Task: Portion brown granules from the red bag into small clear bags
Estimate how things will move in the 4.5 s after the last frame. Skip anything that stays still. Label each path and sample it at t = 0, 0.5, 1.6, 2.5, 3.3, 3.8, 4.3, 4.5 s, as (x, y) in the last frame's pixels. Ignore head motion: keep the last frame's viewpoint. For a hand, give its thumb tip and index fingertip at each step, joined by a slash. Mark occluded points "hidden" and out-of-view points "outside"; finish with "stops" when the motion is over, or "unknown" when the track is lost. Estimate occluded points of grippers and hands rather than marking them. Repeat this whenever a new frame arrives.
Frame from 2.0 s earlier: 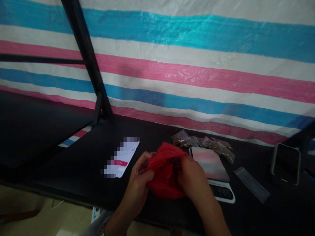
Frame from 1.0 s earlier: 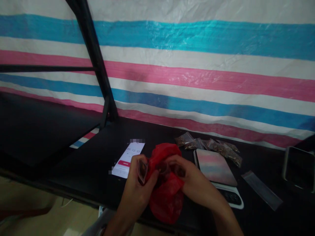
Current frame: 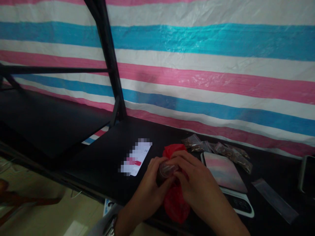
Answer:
red plastic bag: (176, 187) (176, 187) (175, 180) (175, 183) (173, 177) (180, 179) (187, 175) (188, 174)
small clear zip bag: (161, 174) (160, 166) (144, 168) (152, 177) (144, 169) (152, 168) (160, 166) (160, 166)
small clear scoop cup: (168, 170) (177, 161) (187, 194) (176, 179) (173, 176) (174, 176) (184, 166) (184, 162)
left hand: (171, 175)/(171, 161) (166, 169)/(163, 153) (159, 166)/(149, 156) (163, 182)/(156, 159) (162, 169)/(148, 154) (165, 168)/(155, 153) (172, 167)/(161, 150) (170, 169)/(160, 153)
right hand: (179, 170)/(163, 167) (181, 166)/(174, 158) (190, 199)/(180, 190) (182, 184)/(171, 172) (182, 187)/(171, 178) (183, 183)/(172, 173) (185, 171)/(182, 163) (185, 164)/(184, 158)

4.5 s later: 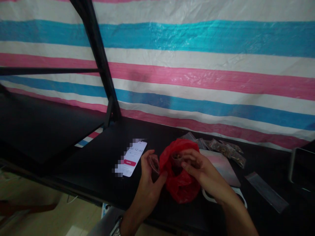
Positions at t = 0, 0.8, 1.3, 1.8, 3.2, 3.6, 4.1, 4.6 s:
red plastic bag: (181, 172) (182, 163) (182, 163) (182, 163) (170, 162) (170, 159) (171, 159) (173, 164)
small clear zip bag: (154, 165) (152, 172) (152, 171) (141, 177) (169, 198) (146, 178) stops
small clear scoop cup: (177, 160) (156, 165) (157, 159) (178, 162) (180, 165) (172, 176) (181, 166) (174, 170)
left hand: (164, 168)/(154, 153) (159, 171)/(155, 155) (160, 171)/(155, 157) (148, 176)/(143, 163) (177, 190)/(166, 184) (160, 172)/(146, 169) (157, 173)/(146, 166) (161, 172)/(149, 167)
right hand: (179, 163)/(178, 156) (165, 164)/(152, 165) (163, 161)/(154, 153) (179, 163)/(174, 155) (178, 167)/(174, 161) (168, 183)/(162, 180) (186, 170)/(177, 162) (181, 175)/(172, 167)

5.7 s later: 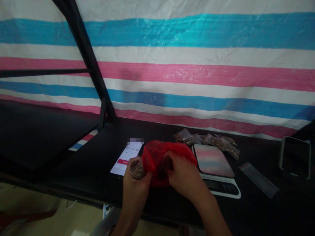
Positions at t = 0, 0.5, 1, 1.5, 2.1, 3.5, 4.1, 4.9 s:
red plastic bag: (165, 161) (164, 161) (164, 162) (166, 164) (167, 164) (162, 162) (166, 156) (168, 150)
small clear zip bag: (137, 169) (134, 169) (135, 169) (134, 171) (132, 174) (125, 169) (158, 160) (160, 157)
left hand: (153, 166)/(144, 160) (151, 166)/(142, 160) (151, 165)/(144, 159) (148, 164)/(140, 161) (150, 163)/(143, 159) (137, 168)/(125, 155) (163, 160)/(162, 154) (156, 161)/(164, 153)
right hand: (169, 172)/(162, 163) (167, 175)/(159, 166) (166, 175)/(158, 166) (184, 170)/(173, 162) (184, 172)/(172, 161) (171, 166)/(165, 158) (181, 155)/(173, 151) (170, 163)/(166, 156)

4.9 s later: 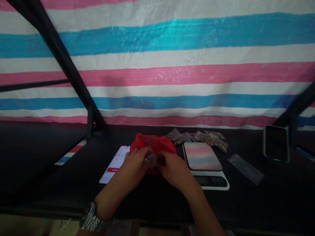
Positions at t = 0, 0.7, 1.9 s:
small clear zip bag: (150, 161) (149, 156) (141, 154)
left hand: (146, 165)/(154, 155) (154, 160)/(156, 151) (148, 154)/(145, 143)
right hand: (160, 165)/(156, 159) (162, 165)/(158, 158) (163, 165)/(158, 150)

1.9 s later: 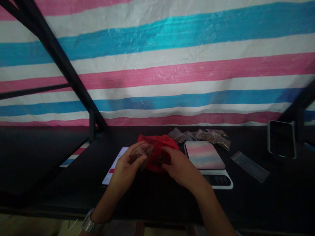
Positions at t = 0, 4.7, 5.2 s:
small clear zip bag: (142, 155) (172, 152) (173, 152)
right hand: (164, 165)/(159, 149) (168, 151)/(166, 143) (170, 151)/(166, 141)

